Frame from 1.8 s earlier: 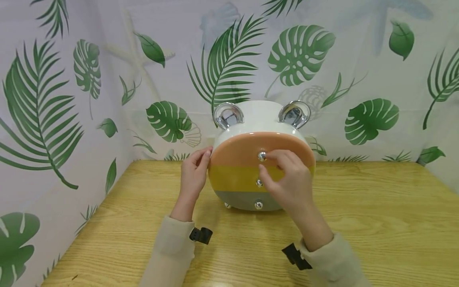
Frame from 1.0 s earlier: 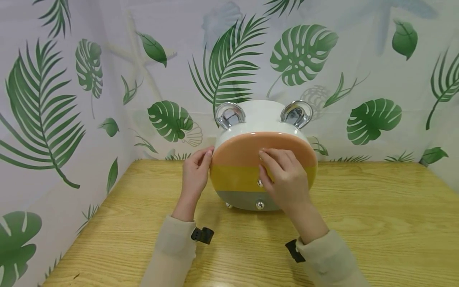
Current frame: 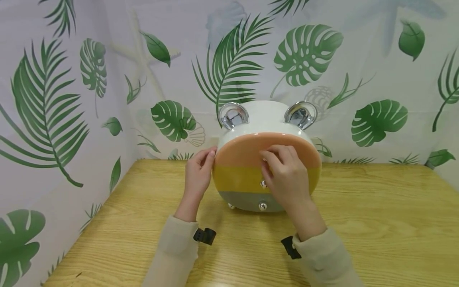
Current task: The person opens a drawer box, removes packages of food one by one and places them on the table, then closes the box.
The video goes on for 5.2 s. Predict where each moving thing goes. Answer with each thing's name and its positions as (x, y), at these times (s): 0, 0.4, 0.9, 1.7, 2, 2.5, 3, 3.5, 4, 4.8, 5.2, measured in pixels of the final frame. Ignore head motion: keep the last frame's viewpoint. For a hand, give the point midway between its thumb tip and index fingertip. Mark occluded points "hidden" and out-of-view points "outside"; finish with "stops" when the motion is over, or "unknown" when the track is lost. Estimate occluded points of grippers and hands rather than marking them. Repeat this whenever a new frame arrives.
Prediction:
orange drawer with silver knob: (267, 148) (266, 148) (267, 149) (266, 149) (267, 150) (267, 150) (267, 152) (267, 154) (267, 156) stops
right hand: (265, 156) (266, 156) (267, 156) (267, 157) (268, 158) (268, 159) (268, 162) (269, 164) (270, 166) (270, 170) (271, 171)

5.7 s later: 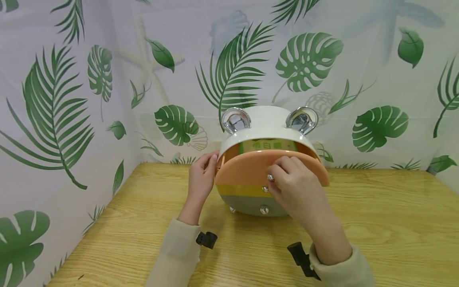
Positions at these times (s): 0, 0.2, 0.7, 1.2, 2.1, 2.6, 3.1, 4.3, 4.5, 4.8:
orange drawer with silver knob: (270, 163) (271, 164) (271, 166) (271, 167) (272, 169) (273, 170) (273, 172) (275, 180) stops
right hand: (273, 177) (273, 178) (274, 179) (275, 181) (277, 185) (278, 187) (279, 189) (282, 198) (283, 201) (283, 203)

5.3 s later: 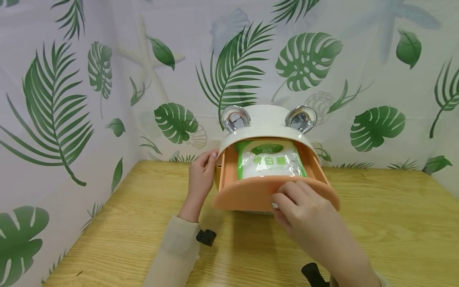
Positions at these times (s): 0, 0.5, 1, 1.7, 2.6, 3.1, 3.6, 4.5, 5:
green and white sugar packet: (270, 159) (270, 159) (270, 159) (270, 159) (270, 159) (270, 159) (270, 159) (270, 159) (254, 168)
right hand: (276, 199) (277, 202) (276, 204) (276, 209) (279, 207) (300, 191) (305, 173) (302, 184) (296, 184)

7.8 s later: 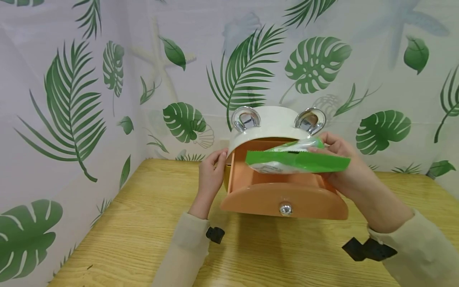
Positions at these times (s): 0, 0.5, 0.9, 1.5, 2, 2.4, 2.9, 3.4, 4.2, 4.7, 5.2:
green and white sugar packet: (294, 158) (314, 146) (344, 139) (401, 148) (402, 162) (400, 172) hidden hidden (364, 208) (359, 207) (356, 209)
right hand: (312, 149) (337, 138) (366, 130) (450, 135) (445, 150) (432, 165) unknown

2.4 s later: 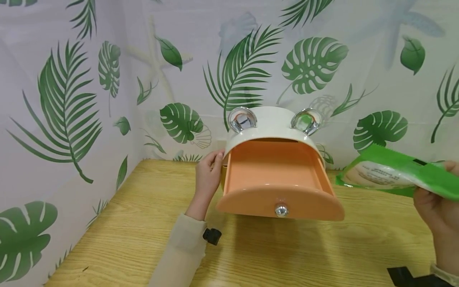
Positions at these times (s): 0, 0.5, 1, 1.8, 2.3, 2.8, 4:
green and white sugar packet: (396, 173) hidden hidden (361, 209) (356, 208) (353, 209) hidden

